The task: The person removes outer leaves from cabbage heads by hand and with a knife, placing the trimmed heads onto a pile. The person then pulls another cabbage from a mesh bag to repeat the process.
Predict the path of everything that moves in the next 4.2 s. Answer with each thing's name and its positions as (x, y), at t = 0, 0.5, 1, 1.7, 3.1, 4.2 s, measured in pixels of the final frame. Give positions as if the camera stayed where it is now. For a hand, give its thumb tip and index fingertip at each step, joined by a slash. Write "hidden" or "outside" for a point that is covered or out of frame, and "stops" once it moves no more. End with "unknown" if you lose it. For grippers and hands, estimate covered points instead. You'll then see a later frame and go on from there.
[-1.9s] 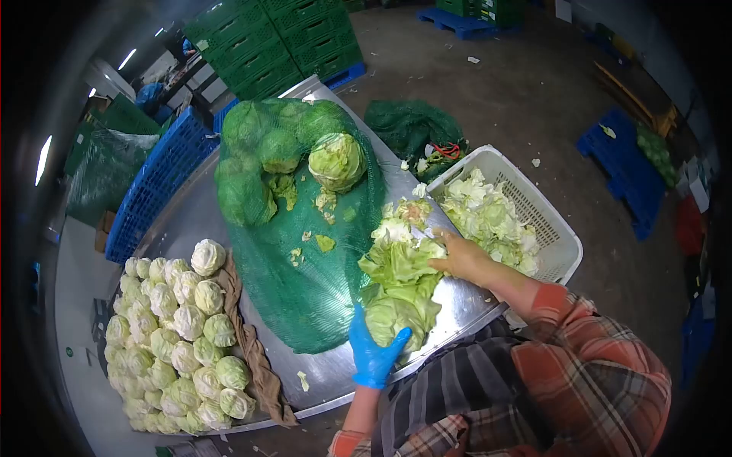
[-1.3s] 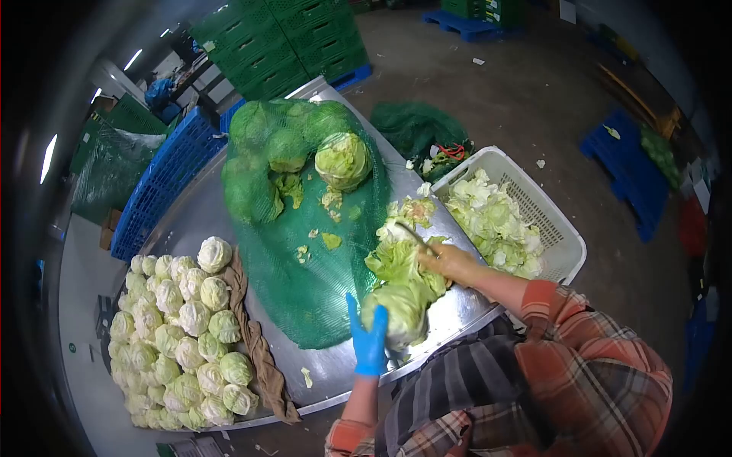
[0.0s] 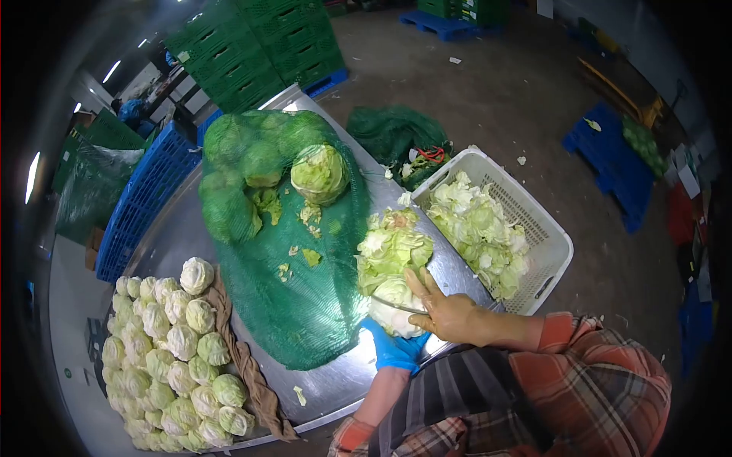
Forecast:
pale green cabbage head: (399, 308) (394, 313) (392, 323) (378, 309) (395, 310) (371, 346)
curved knife: (406, 308) (425, 271) (411, 263) (396, 292) hidden hidden
left hand: (360, 318)/(395, 299) (357, 317)/(387, 307) (393, 325)/(361, 309) (372, 323)/(345, 316) (407, 323)/(369, 295) (386, 359)/(341, 335)
right hand: (412, 321)/(413, 273) (423, 290)/(430, 273) (410, 278)/(412, 259) (402, 306)/(392, 284) (399, 281)/(402, 270) (383, 340)/(376, 319)

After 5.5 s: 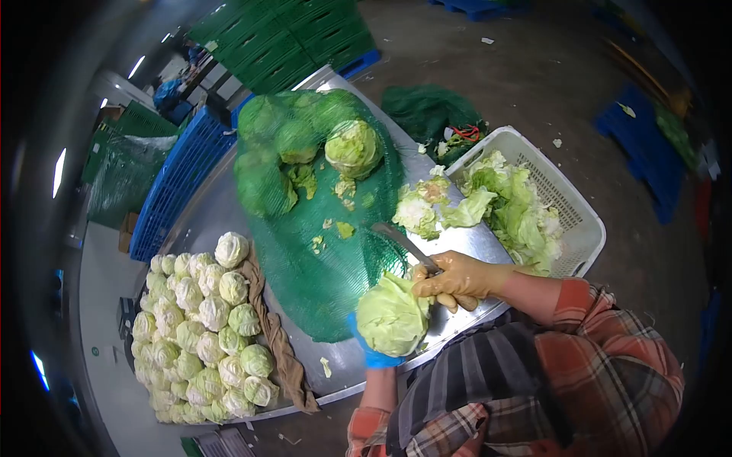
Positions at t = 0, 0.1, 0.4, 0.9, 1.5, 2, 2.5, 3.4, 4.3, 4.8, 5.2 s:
pale green cabbage head: (391, 319) (396, 317) (389, 309) (395, 306) (408, 311) (399, 318) (393, 309) (357, 334) (166, 319) hidden hidden
curved knife: (412, 249) (421, 237) (421, 239) (421, 241) (422, 244) (432, 250) (386, 271) (378, 274) (440, 237) (461, 199) (439, 261)
heap of loose cabbage leaves: (435, 208) (435, 208) (435, 208) (435, 208) (435, 208) (435, 208) (435, 208) (435, 208) (435, 208) (422, 142) hidden
left hand: (356, 310)/(377, 290) (406, 306)/(390, 286) (363, 311)/(374, 288) (358, 302)/(381, 283) (365, 296)/(397, 283) (393, 307)/(406, 291) (349, 313)/(377, 287) (315, 353)/(343, 318) (186, 304)/(161, 315) (328, 145)/(320, 142) (335, 141)/(337, 142)
right hand: (418, 291)/(420, 290) (423, 281)/(426, 282) (426, 284)/(421, 239) (424, 269)/(419, 245) (434, 285)/(432, 281) (428, 284)/(416, 253) (403, 296)/(402, 272) (380, 307)/(377, 301) (438, 262)/(440, 255) (461, 222)/(460, 219) (448, 286)/(441, 282)

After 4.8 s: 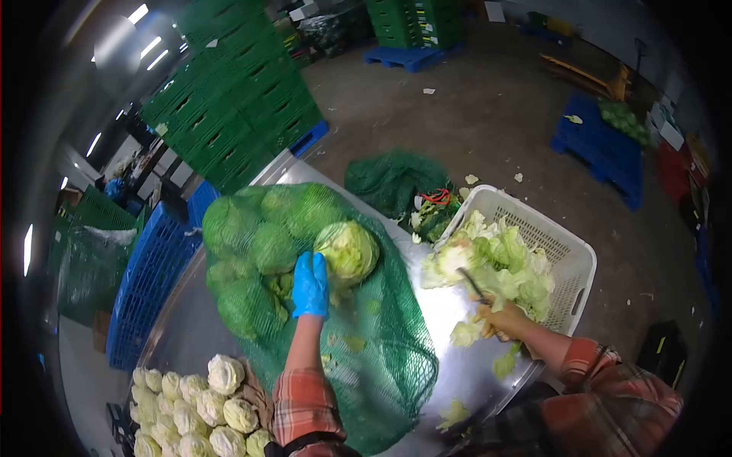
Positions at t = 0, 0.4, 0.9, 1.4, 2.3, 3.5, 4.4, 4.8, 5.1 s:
pale green cabbage head: (347, 252) (346, 266) (428, 314) (429, 306) (438, 408) (440, 391) (449, 377) (461, 377) (473, 377)
curved knife: (474, 286) (467, 353) (465, 261) (513, 264) (448, 357) (455, 377) (454, 346) (470, 344) (524, 292)
left hand: (321, 259)/(308, 253) (324, 250)/(324, 248) (415, 300)/(385, 294) (415, 313)/(395, 294) (418, 435)/(430, 413) (460, 405)/(400, 394) (471, 381)/(411, 376) (479, 385)/(423, 376) (485, 391)/(447, 355)
right hand: (481, 311)/(476, 304) (484, 374)/(472, 371) (468, 268)/(461, 268) (507, 272)/(506, 276) (471, 382)/(460, 374) (490, 381)/(485, 370) (490, 362)/(476, 359) (512, 373)/(490, 345) (541, 318)/(536, 318)

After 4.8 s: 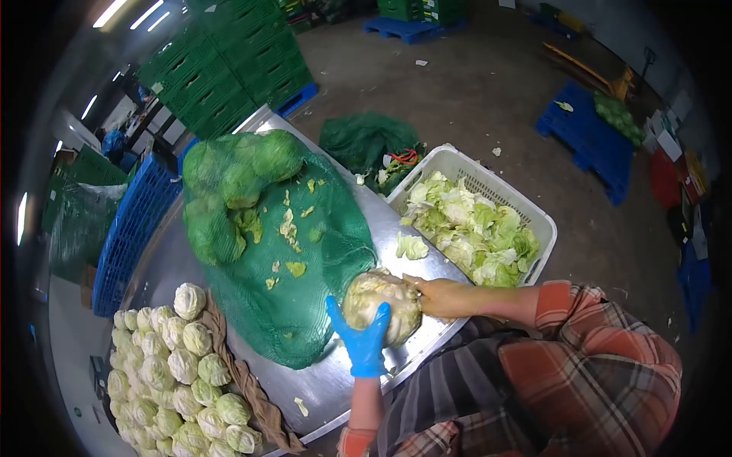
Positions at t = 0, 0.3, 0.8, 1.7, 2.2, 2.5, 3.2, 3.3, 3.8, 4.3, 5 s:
pale green cabbage head: (381, 308) (394, 309) (372, 311) (398, 305) (415, 281) (420, 275) (405, 308) (400, 306) (402, 273) (409, 275) (409, 264)
curved knife: (383, 270) (447, 231) (377, 288) (405, 241) (426, 264) (421, 233) (419, 219) (426, 225) (403, 238) (436, 215) (401, 223)
left hand: (387, 311)/(340, 297) (394, 320)/(362, 278) (366, 312)/(347, 299) (406, 327)/(352, 297) (422, 286)/(374, 257) (418, 280)/(384, 262) (420, 321)/(379, 288) (410, 313)/(365, 298) (408, 276)/(361, 262) (411, 284)/(365, 261) (412, 267)/(367, 253)
right hand: (423, 307)/(406, 276) (462, 259)/(460, 261) (392, 294)/(378, 254) (415, 255)/(408, 243) (433, 274)/(433, 239) (429, 249)/(431, 236) (416, 233)/(424, 227) (426, 243)/(434, 222) (416, 250)/(416, 234) (438, 226)/(443, 234) (408, 235)/(410, 224)

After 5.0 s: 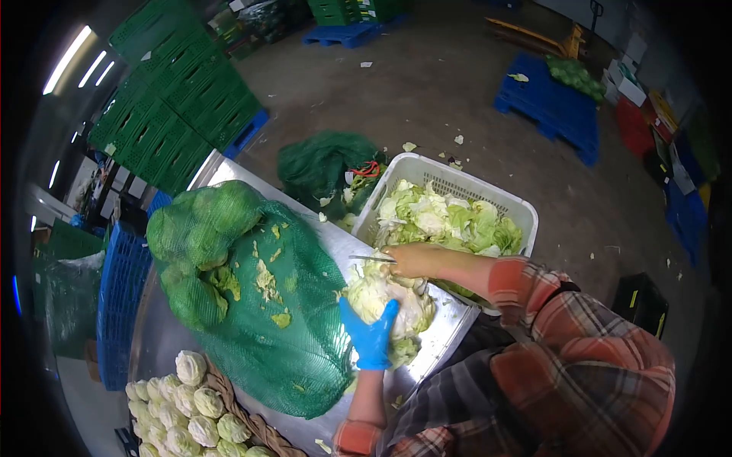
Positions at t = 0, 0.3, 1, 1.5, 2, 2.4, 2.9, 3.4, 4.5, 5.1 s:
pale green cabbage head: (389, 302) (371, 329) (360, 332) (369, 355) (370, 364) (368, 346) (362, 326) (381, 326) (365, 337) (368, 370)
curved knife: (373, 258) (372, 255) (356, 320) (337, 284) (355, 263) (358, 322) (357, 315) (348, 262) (360, 308) (351, 292)
heap of loose cabbage leaves: hidden (391, 281) (381, 288) (365, 305) (376, 311) (352, 294) (352, 294) (365, 286) (323, 310) (327, 323)
left hand: (393, 306)/(345, 298) (356, 348)/(335, 326) (386, 338)/(321, 331) (405, 375)/(336, 362) (351, 364)/(339, 352) (354, 360)/(365, 352) (386, 341)/(325, 319) (410, 336)/(355, 313) (388, 337)/(338, 331) (392, 384)/(338, 376)
right hand: (382, 271)/(382, 256) (384, 270)/(392, 262) (364, 340)/(348, 300) (350, 300)/(356, 272) (361, 290)/(373, 270) (372, 334)/(353, 312) (367, 322)/(353, 284) (358, 278)/(361, 259) (373, 319)/(372, 297) (370, 313)/(368, 293)

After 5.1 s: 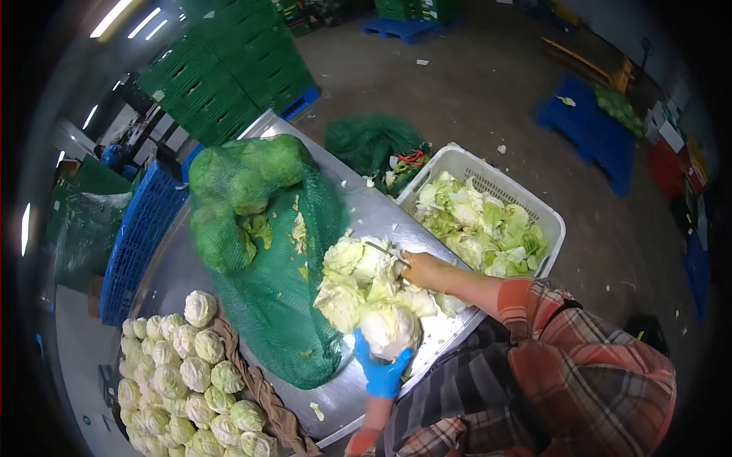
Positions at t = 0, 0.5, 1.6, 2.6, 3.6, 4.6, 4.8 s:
pale green cabbage head: (389, 330) (392, 312) (384, 323) (374, 345) (376, 327) (373, 359) (371, 362)
curved knife: (388, 252) (387, 287) (396, 305) hidden (374, 291) (380, 261) hidden
green mesh bag of cabbages: (271, 247) (271, 247) (271, 247) (271, 247) (271, 247) (271, 247) (293, 238)
heap of loose cabbage leaves: (358, 278) (351, 279) (351, 279) (383, 252) (387, 245) (386, 228) (399, 199)
left hand: (409, 350)/(357, 332) (420, 326)/(359, 317) (395, 327)/(354, 322) (344, 355)/(362, 333) (394, 344)/(345, 333) (344, 374)/(351, 353) (329, 370)/(351, 342)
right hand: (402, 275)/(402, 258) (388, 325)/(385, 263) (402, 341)/(391, 278) (418, 256)/(422, 210) (387, 308)/(375, 295) (384, 277)/(381, 273) (396, 268)/(393, 240)

